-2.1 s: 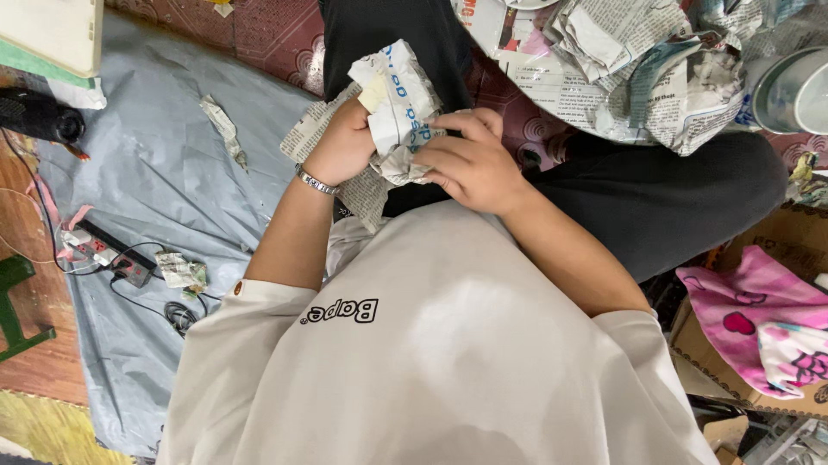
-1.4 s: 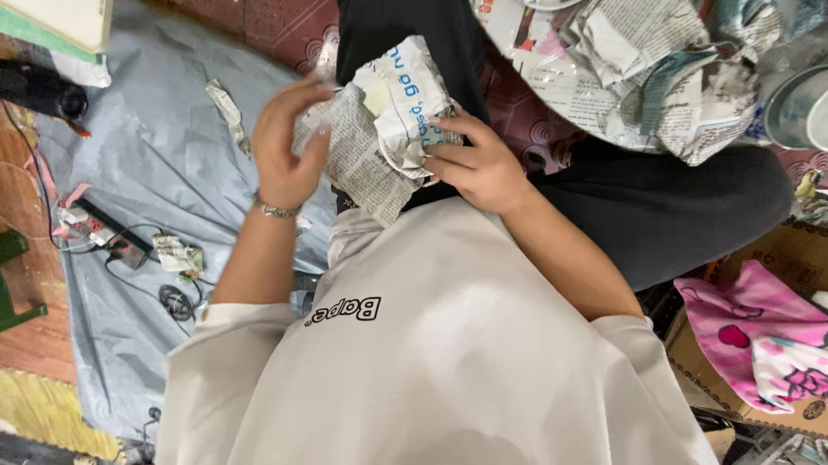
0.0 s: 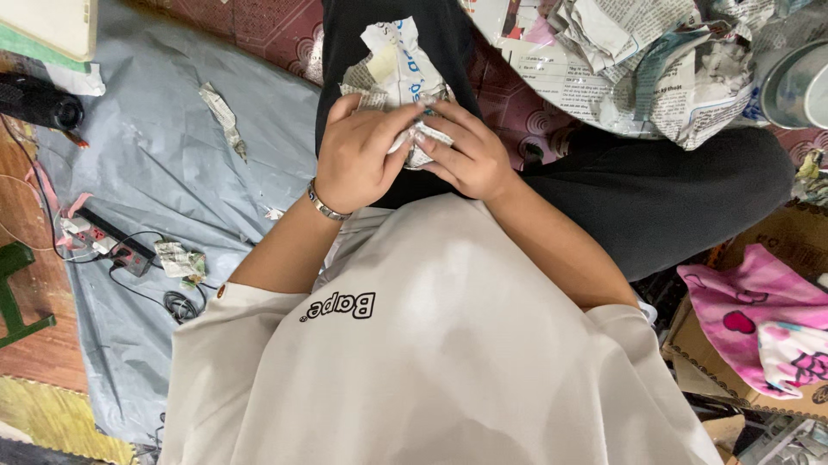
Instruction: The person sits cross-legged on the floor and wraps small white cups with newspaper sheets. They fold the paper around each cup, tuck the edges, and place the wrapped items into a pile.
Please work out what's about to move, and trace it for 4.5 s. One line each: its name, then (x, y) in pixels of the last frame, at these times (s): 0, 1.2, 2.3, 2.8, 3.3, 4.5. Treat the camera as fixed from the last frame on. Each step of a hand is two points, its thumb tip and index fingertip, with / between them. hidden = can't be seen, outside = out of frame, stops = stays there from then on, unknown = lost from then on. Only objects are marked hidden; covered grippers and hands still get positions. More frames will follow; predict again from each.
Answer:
newspaper-wrapped cup: (404, 110) (412, 131) (408, 132) (407, 131) (413, 137) (422, 115)
left hand: (408, 137)/(417, 106) (396, 117)/(418, 89) (419, 152)/(408, 61) (403, 110)/(397, 51) (401, 115)/(422, 96) (404, 135)/(383, 37)
right hand: (417, 168)/(423, 136) (427, 165)/(419, 158) (430, 172)/(433, 172) (432, 168)/(432, 170) (429, 162)/(423, 159) (434, 148)/(429, 126)

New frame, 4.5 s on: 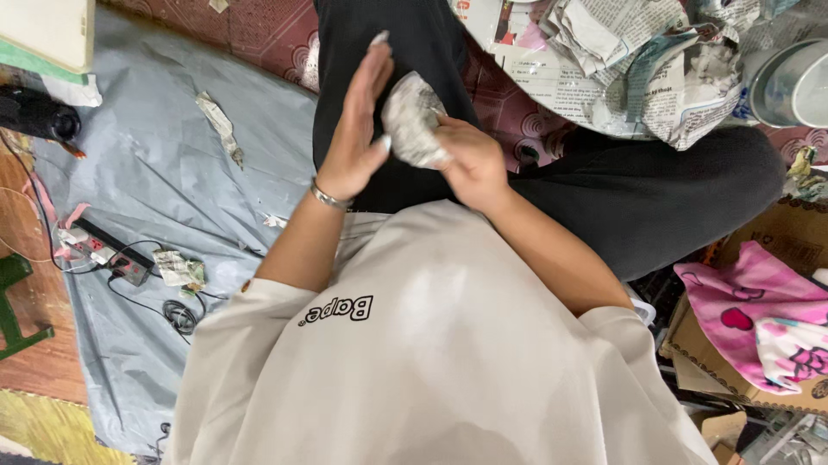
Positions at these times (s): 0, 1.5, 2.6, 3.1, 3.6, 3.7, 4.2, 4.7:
newspaper-wrapped cup: (417, 123) (474, 163) (466, 155) (479, 157) (475, 164) (474, 164) (497, 131) hidden
left hand: (399, 144)/(376, 48) (489, 163)/(499, 129) (435, 93)/(491, 75) (482, 146)/(486, 76) (473, 134)/(494, 93) (473, 132)/(493, 101) (469, 112)/(487, 64) (442, 92)/(456, 64)
right hand: (430, 155)/(425, 133) (464, 195)/(460, 180) (450, 193)/(460, 117) (461, 192)/(512, 99) (457, 182)/(490, 110) (457, 183)/(486, 111) (481, 162)/(525, 75) outside

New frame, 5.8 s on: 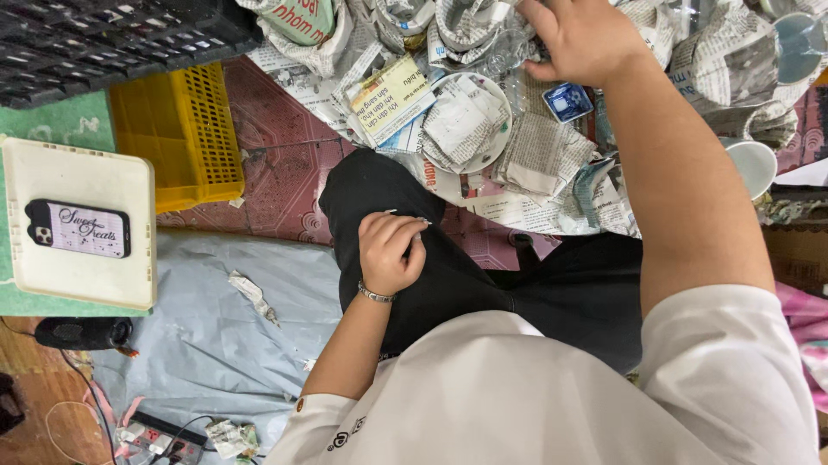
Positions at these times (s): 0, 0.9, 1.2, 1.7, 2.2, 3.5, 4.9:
newspaper sheet with blue headline: (543, 155) (543, 155) (543, 155) (531, 169) (532, 156) (450, 218) (419, 222)
left hand: (416, 234)/(423, 225) (417, 233)/(425, 225) (418, 230)/(425, 222) (477, 190)/(486, 171) (505, 191)/(487, 138) (417, 223)/(423, 213) (409, 306)/(402, 265)
right hand: (529, 71)/(526, 4) (587, 83)/(606, 25) (524, 204)/(525, 143) (552, 166)/(553, 150) (547, 182)/(567, 182) (518, 187)/(516, 154) (478, 213)/(476, 209)

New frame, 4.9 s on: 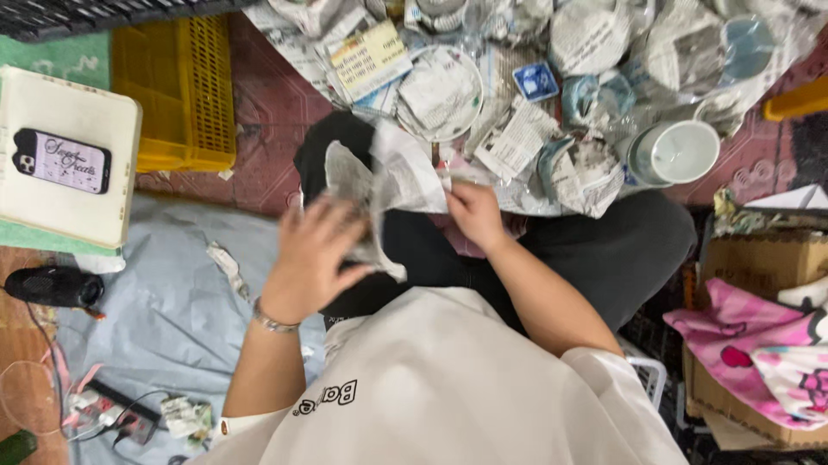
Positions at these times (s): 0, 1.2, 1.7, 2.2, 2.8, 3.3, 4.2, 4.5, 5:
newspaper sheet with blue headline: (386, 194) (383, 211) (392, 212) (371, 204) (347, 197) (352, 191) (355, 213) (349, 206) (345, 212)
small white cup: (682, 152) (682, 152) (672, 152) (414, 217) (386, 222) (393, 222) (367, 223) (366, 206) hidden
left hand: (364, 265)/(359, 221) (395, 246)/(393, 201) (411, 248)/(390, 194) (410, 242)/(382, 193) (404, 255)/(361, 207) (406, 255)/(394, 206) (383, 240)/(353, 204) (379, 224)/(361, 194) (381, 244)/(354, 199)
right hand: (446, 197)/(445, 193) (483, 165)/(485, 155) (634, 160)/(724, 129) (412, 243)/(431, 190) (384, 260)/(377, 200) (393, 270)/(401, 189) (463, 209)/(429, 212) (407, 252)/(403, 222) (388, 257)/(381, 239)

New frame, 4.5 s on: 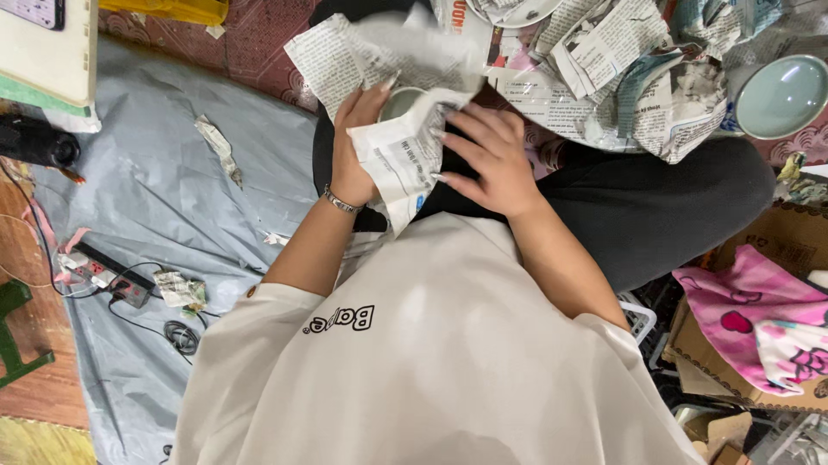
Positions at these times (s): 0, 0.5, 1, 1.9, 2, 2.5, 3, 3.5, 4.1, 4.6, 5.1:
newspaper sheet with blue headline: (391, 103) (386, 109) (374, 98) (387, 106) (385, 103) (379, 103) (369, 115) (375, 125) (366, 128) (376, 82) (376, 64)
small white cup: (404, 108) hidden hidden hidden hidden hidden (411, 127) (416, 124) (430, 174) (410, 128) (404, 110)
left hand: (411, 135)/(395, 92) (411, 160)/(386, 96) (394, 190)/(377, 152) (372, 163)/(392, 134) (379, 157)/(391, 119) (413, 179)/(392, 113) (416, 170)/(387, 103) (427, 170)/(405, 119) (428, 209)/(432, 150) (422, 170)/(383, 98) (415, 147)/(371, 92)
right hand: (442, 175)/(445, 137) (419, 178)/(415, 154) (421, 159)/(419, 144) (444, 135)/(450, 88) (453, 124)/(440, 90) (455, 100)/(422, 88) (431, 125)/(425, 102) (450, 136)/(430, 113) (431, 86)/(437, 90) (488, 104)/(466, 99) (446, 175)/(450, 153)

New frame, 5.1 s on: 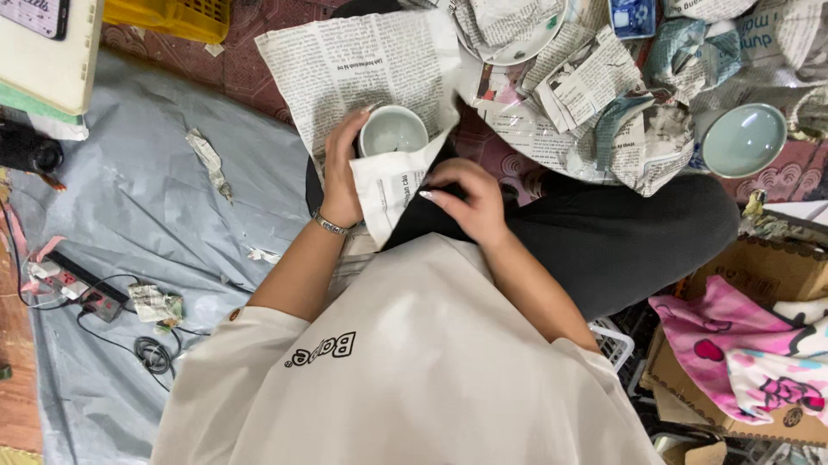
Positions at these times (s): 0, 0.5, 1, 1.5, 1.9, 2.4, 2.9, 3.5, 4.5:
newspaper sheet with blue headline: (369, 90) (364, 98) (359, 100) (366, 113) (371, 113) (375, 114) (368, 104) (374, 110) (416, 134)
small white cup: (393, 136) (383, 128) (384, 138) (385, 152) (384, 150) (381, 148) (383, 153) hidden hidden
left hand: (403, 170)/(362, 116) (387, 157)/(351, 118) (399, 170)/(363, 118) (396, 165)/(363, 122) (403, 179)/(370, 125) (365, 193)/(350, 138) (359, 199)/(353, 164) (386, 165)/(380, 132) (390, 165)/(399, 136)
right hand: (431, 198)/(436, 177) (401, 214)/(387, 179) (400, 193)/(397, 171) (403, 177)/(408, 171) (390, 193)/(396, 178) (395, 209)/(383, 173) (396, 195)/(392, 181) (405, 204)/(410, 187) (412, 199)/(402, 184)

